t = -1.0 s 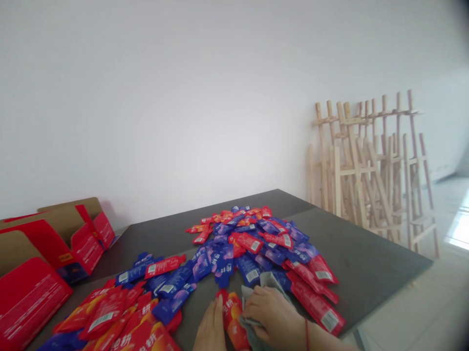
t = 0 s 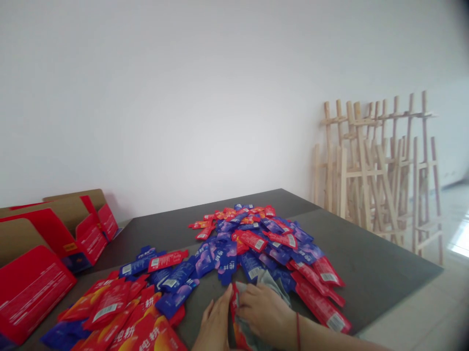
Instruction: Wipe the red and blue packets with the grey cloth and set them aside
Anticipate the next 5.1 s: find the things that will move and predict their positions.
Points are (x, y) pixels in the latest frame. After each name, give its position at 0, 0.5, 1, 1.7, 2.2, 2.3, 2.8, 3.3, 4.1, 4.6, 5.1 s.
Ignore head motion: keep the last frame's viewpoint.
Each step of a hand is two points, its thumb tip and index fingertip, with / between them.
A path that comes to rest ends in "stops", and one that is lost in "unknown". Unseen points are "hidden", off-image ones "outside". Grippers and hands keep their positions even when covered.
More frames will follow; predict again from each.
grey cloth: (264, 304) (261, 299) (259, 304) (260, 303) (259, 282) (258, 288) (263, 303) (266, 297) (264, 302) (263, 306) (266, 302)
red packet: (237, 320) (236, 303) (239, 302) (237, 306) (243, 314) (241, 317) (225, 310) (244, 313) (242, 318) (239, 312) (239, 313)
left hand: outside/(233, 289) (232, 348)/(232, 283) (234, 299)/(234, 294) (240, 301)/(236, 317) (237, 302)/(236, 315) (237, 301)/(236, 316) (218, 298)/(221, 309) (245, 312)/(249, 316) (238, 346)/(229, 279) (237, 347)/(231, 283) (234, 346)/(235, 291)
right hand: (243, 323)/(241, 316) (238, 329)/(237, 322) (248, 305)/(239, 307) (241, 323)/(238, 314) (238, 292)/(238, 288) (238, 303)/(235, 296) (255, 298)/(252, 299) (252, 288)/(251, 290) unknown

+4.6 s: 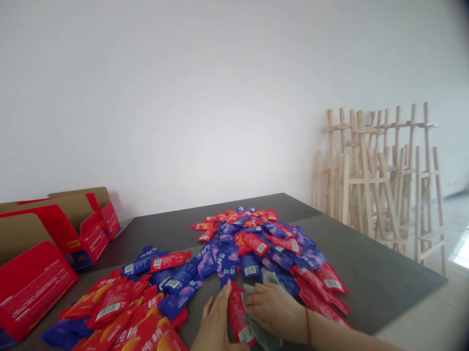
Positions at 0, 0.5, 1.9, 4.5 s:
grey cloth: (265, 310) (269, 306) (267, 304) (259, 299)
red packet: (241, 316) (241, 318) (146, 308) (146, 308)
left hand: outside/(233, 286) outside/(237, 295) (215, 262)/(206, 251) unknown
right hand: (251, 322)/(246, 319) (255, 323)/(251, 323) (255, 306)/(245, 301) (246, 295)/(246, 294)

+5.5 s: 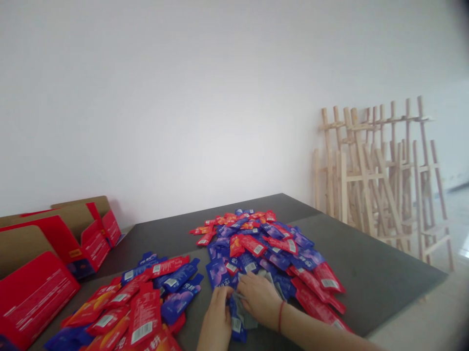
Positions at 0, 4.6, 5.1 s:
right hand: (241, 302)/(239, 297) (245, 309)/(244, 306) (246, 287)/(242, 285)

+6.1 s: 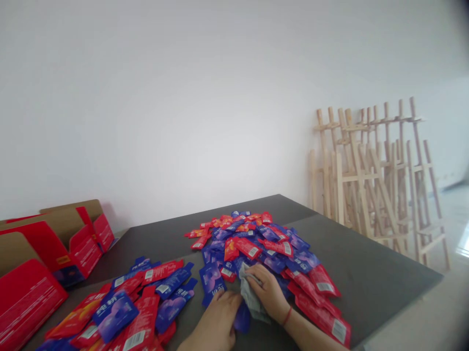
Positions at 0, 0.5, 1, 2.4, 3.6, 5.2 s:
grey cloth: (254, 296) (251, 332) (242, 317) (244, 320) (265, 309) (242, 291)
blue packet: (241, 315) (231, 323) (242, 340) (230, 338) (239, 316) (240, 326)
left hand: (233, 330)/(249, 305) outside/(224, 303) outside/(222, 301) outside/(226, 297) (231, 311)/(243, 317) outside/(221, 295)
right hand: (246, 276)/(243, 280) (243, 340)/(237, 329) (226, 321)/(226, 313) (235, 336)/(231, 333) (253, 292)/(251, 296) (227, 293)/(230, 296)

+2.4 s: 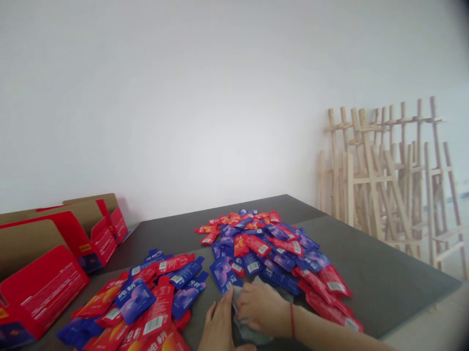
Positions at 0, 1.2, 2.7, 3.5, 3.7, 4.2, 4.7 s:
grey cloth: (254, 314) (275, 304) (251, 286) (268, 305) (269, 298) (257, 319) (262, 317)
blue packet: (240, 330) (250, 309) (250, 319) (255, 322) (254, 321) (251, 315) (249, 311)
left hand: outside/(235, 291) (242, 304)/(253, 311) outside/(231, 289) (246, 348)/(241, 294) outside/(243, 292) (244, 350)/(237, 289) (242, 350)/(235, 287)
right hand: (245, 328)/(241, 324) (263, 287)/(261, 291) (237, 287)/(239, 290) (257, 301)/(253, 302) (259, 290)/(258, 293) (260, 334)/(254, 336) outside

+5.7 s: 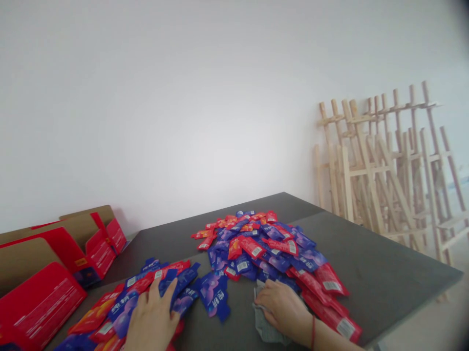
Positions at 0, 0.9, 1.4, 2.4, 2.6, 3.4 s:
grey cloth: (270, 317) (271, 314) (261, 329) (256, 306) (257, 311) (262, 318)
blue packet: (169, 291) (155, 309) stops
blue packet: (214, 292) (225, 310) (240, 317) (247, 333) (247, 333) (242, 330)
left hand: (167, 311)/(174, 282) (224, 322)/(212, 300) (248, 337)/(237, 288) outside/(232, 282) outside/(231, 283) outside/(236, 286)
right hand: (266, 314)/(257, 311) (266, 311)/(256, 309) (251, 329)/(242, 326) (245, 301)/(241, 301) (244, 308)/(239, 309) (248, 327)/(242, 326)

